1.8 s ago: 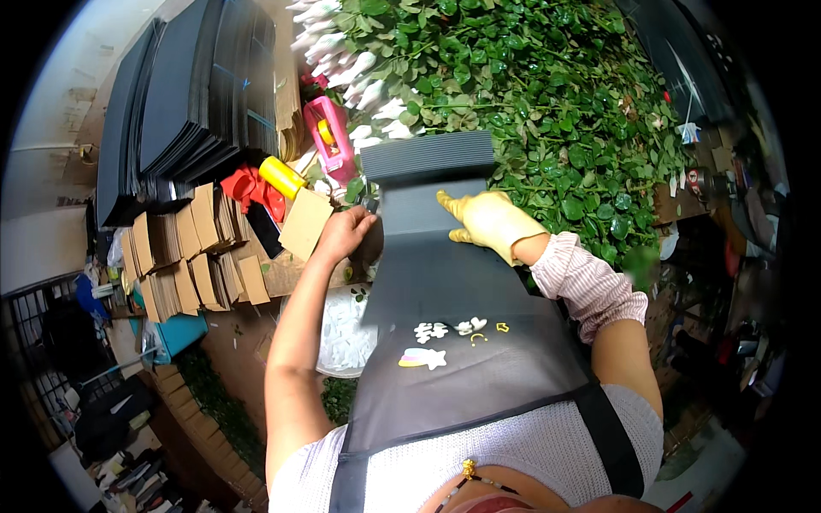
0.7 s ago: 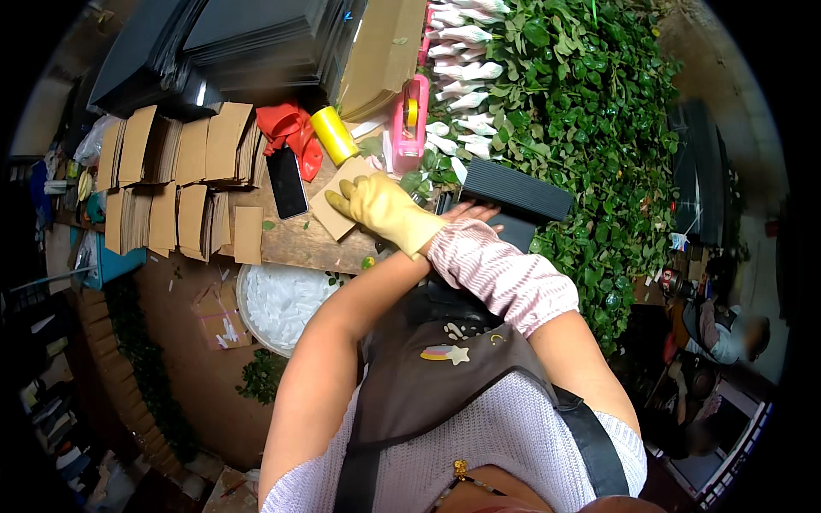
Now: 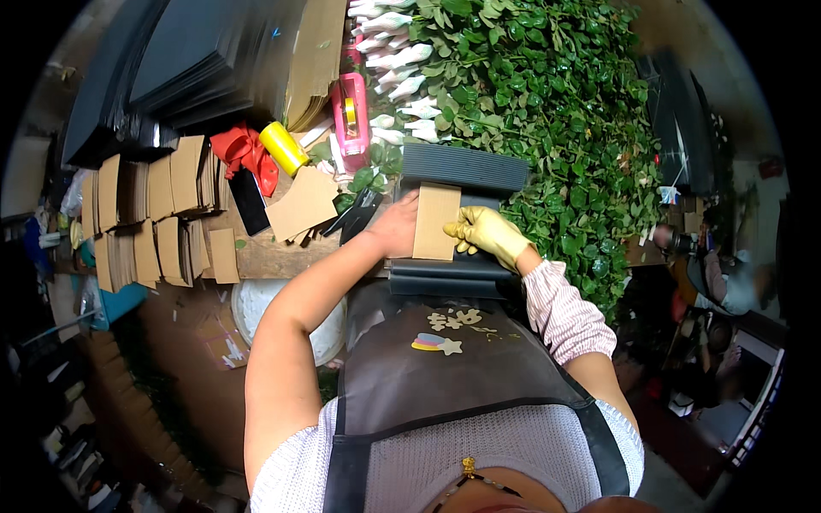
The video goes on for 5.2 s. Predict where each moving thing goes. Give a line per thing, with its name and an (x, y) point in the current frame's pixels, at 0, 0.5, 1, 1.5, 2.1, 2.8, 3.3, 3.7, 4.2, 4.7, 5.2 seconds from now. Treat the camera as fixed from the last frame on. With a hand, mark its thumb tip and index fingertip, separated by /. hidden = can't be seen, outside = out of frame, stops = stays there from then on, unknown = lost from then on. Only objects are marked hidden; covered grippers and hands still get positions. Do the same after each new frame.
small brown cardboard piece: (437, 222) (427, 220) (422, 227) (425, 224) (423, 227) (430, 222) (440, 204) stops
leafy rose with white net sleeve: hidden hidden hidden hidden (508, 11) (547, 104) (542, 246) (507, 256) (491, 258) hidden hidden
leafy rose with white net sleeve: hidden hidden hidden hidden hidden hidden hidden hidden (506, 64) (521, 245) (500, 249)
left hand: (433, 242)/(443, 205) (413, 230)/(416, 220) (407, 239)/(411, 225) (404, 238)/(412, 223) (400, 243)/(409, 226) (403, 236)/(413, 219) (409, 252)/(413, 185) (409, 255)/(419, 238) (409, 258)/(412, 240) (411, 256)/(419, 207) (423, 241)/(425, 222)
right hand: (446, 228)/(450, 233) (440, 240)/(455, 238) (484, 78)/(484, 71) (535, 108)/(535, 104) (529, 35)/(524, 22) (565, 120)/(558, 115) (568, 259)/(544, 240) (547, 220)/(549, 206) (523, 82)/(510, 74) (533, 259)/(522, 249) (535, 139)/(535, 132)

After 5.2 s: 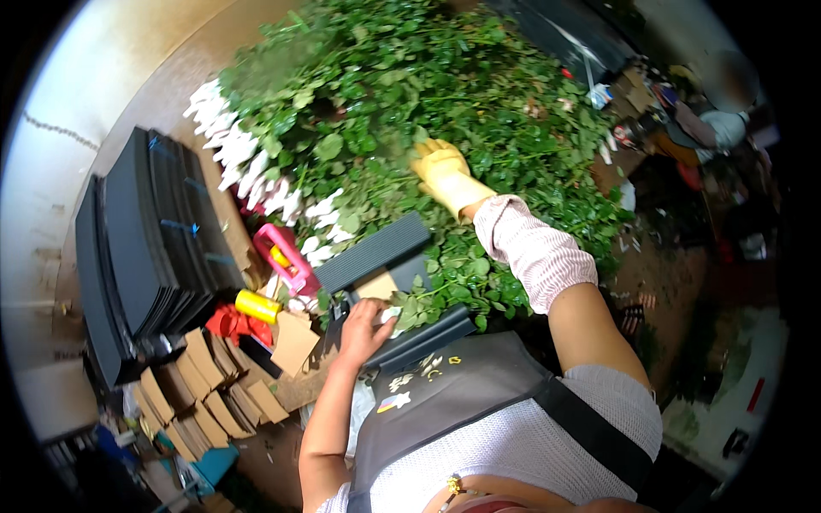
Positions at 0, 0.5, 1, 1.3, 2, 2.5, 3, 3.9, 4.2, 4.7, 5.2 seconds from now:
leafy rose with white net sleeve: (417, 160) (454, 246) (453, 267) hidden hidden hidden hidden hidden hidden hidden hidden
leafy rose with white net sleeve: hidden hidden hidden hidden hidden hidden (360, 134) (376, 146) (379, 215) (462, 249) hidden
left hand: (394, 320)/(385, 305) (386, 321)/(365, 296) (389, 321)/(377, 301) (393, 320)/(381, 301) (390, 320)/(378, 302) (382, 304)/(372, 295) (381, 303)/(377, 294) (371, 300)/(365, 293) (372, 304)/(367, 296) (383, 303)/(361, 283) (376, 304)/(364, 284)
right hand: (425, 169)/(422, 162) (482, 237)/(455, 238) (446, 202)/(432, 182) (314, 83)/(287, 69) (366, 157)/(367, 158) (375, 158)/(376, 160) (385, 132)/(361, 130) (406, 133)/(366, 124) (420, 202)/(377, 187) (475, 249)/(459, 243) (443, 196)/(438, 184)

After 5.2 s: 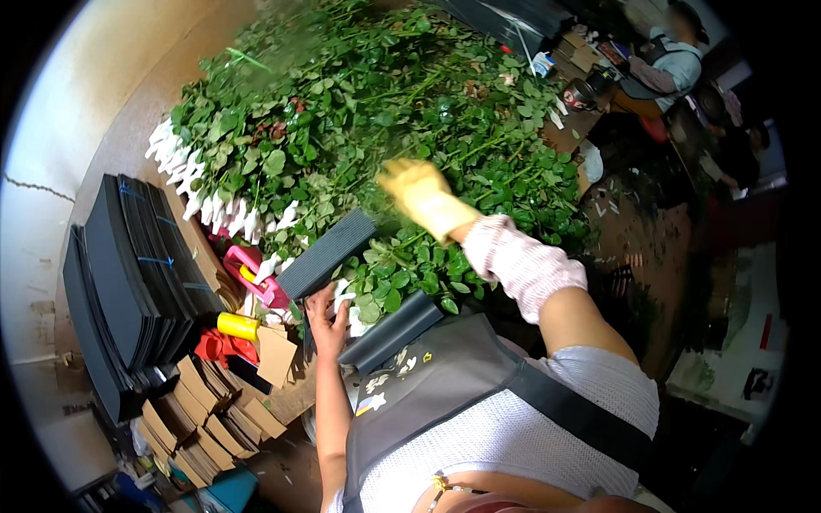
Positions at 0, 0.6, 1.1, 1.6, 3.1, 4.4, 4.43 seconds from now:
leafy rose with white net sleeve: (387, 180) (434, 221) (409, 230) (412, 230) (407, 237) (389, 247) (389, 247)
left hand: (347, 304)/(332, 285) (355, 299)/(338, 283) (356, 294)/(336, 281) (328, 295)/(329, 294) (331, 303)/(337, 307) (358, 317)/(361, 331) (356, 317)/(361, 331)
right hand: (395, 189)/(390, 178) (462, 207)/(447, 200) (366, 270)/(369, 255) (373, 265)/(368, 256) (369, 284)/(364, 264) (384, 313)/(381, 303) (384, 312)/(381, 302)

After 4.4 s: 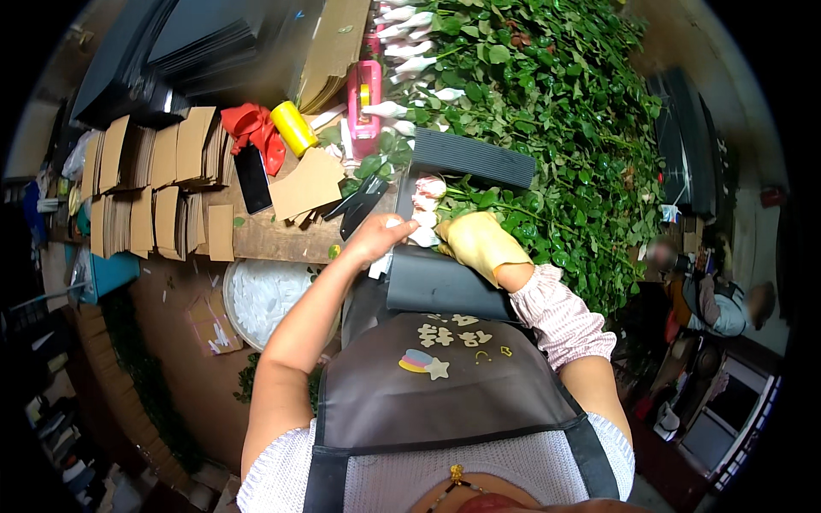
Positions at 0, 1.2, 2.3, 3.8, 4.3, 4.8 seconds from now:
left hand: (417, 226)/(405, 240) (419, 248)/(405, 191) (424, 218)/(415, 204) (421, 201)/(405, 190) (410, 196)/(396, 184) (397, 189)/(394, 169)
right hand: (448, 247)/(449, 236) (443, 233)/(447, 225) (446, 211)/(452, 202) (444, 202)/(436, 188) (528, 267)/(535, 269) (463, 235)/(473, 213)

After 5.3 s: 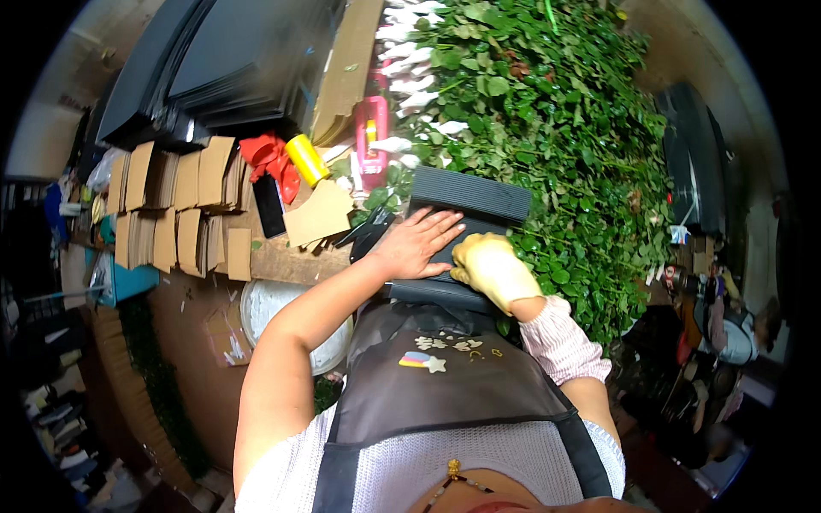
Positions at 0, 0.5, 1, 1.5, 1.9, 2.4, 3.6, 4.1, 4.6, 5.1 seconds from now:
small brown cardboard piece: (318, 213) (314, 212) (441, 246) (438, 243) (437, 242) (444, 230) stops
leafy rose with white net sleeve: hidden hidden hidden hidden (540, 145) (567, 280) (498, 297) hidden hidden hidden
leafy rose with white net sleeve: hidden hidden hidden hidden hidden hidden (577, 175) (537, 291) hidden hidden
leafy rose with white net sleeve: hidden hidden hidden hidden hidden hidden hidden hidden (530, 49) (512, 114)
left hand: (449, 265)/(462, 224) (450, 257)/(465, 229) (443, 265)/(457, 241) (420, 254)/(430, 242) (414, 253)/(424, 240) (418, 284)/(424, 219) (410, 282)/(423, 260) (417, 284)/(431, 253) (426, 263)/(433, 251) (409, 259)/(419, 244)
right hand: (457, 270)/(467, 258) (325, 222)/(319, 213) (451, 254)/(456, 260) (447, 254)/(461, 267) (535, 151)/(533, 145) (576, 290)/(572, 291) (604, 195)/(588, 167) (549, 308)/(544, 288) (520, 55)/(526, 47) (526, 130)/(523, 133)

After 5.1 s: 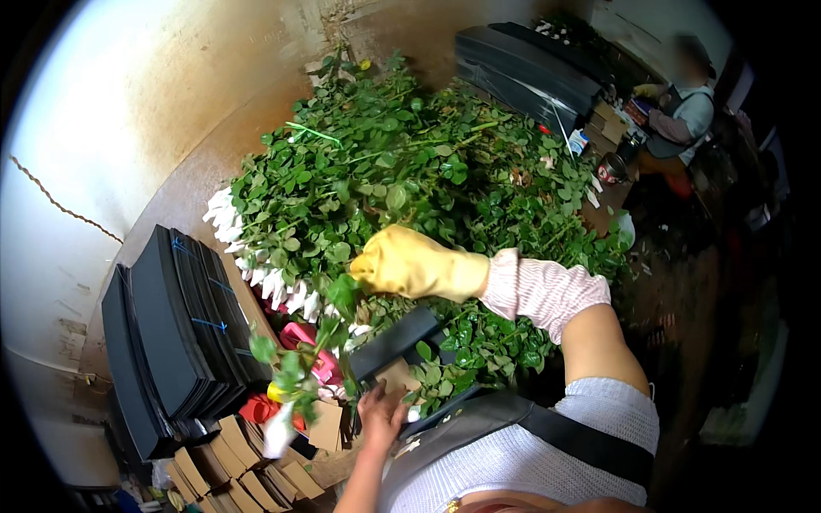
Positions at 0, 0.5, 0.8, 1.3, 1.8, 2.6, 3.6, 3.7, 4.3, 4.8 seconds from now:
leafy rose with white net sleeve: hidden (376, 252) (487, 324) (489, 331) hidden hidden hidden hidden hidden hidden
leafy rose with white net sleeve: hidden hidden hidden hidden (342, 174) (484, 311) hidden hidden hidden hidden
leafy rose with white net sleeve: hidden hidden hidden hidden hidden hidden hidden hidden (347, 232) (412, 232)
left hand: (404, 404)/(402, 389) (404, 397)/(405, 386) (415, 394)/(380, 364) (415, 402)/(398, 376) (414, 399)/(399, 379) (406, 383)/(381, 361) (413, 386)/(397, 370) (412, 388)/(394, 373) stops
right hand: (376, 271)/(375, 275) (395, 256)/(387, 257) (499, 321)/(498, 322) (496, 333)/(491, 324) (338, 188)/(333, 174) (514, 310)/(488, 308) (457, 274)/(446, 269) (437, 268)/(427, 260) (364, 236)/(365, 237) (433, 238)/(429, 238)

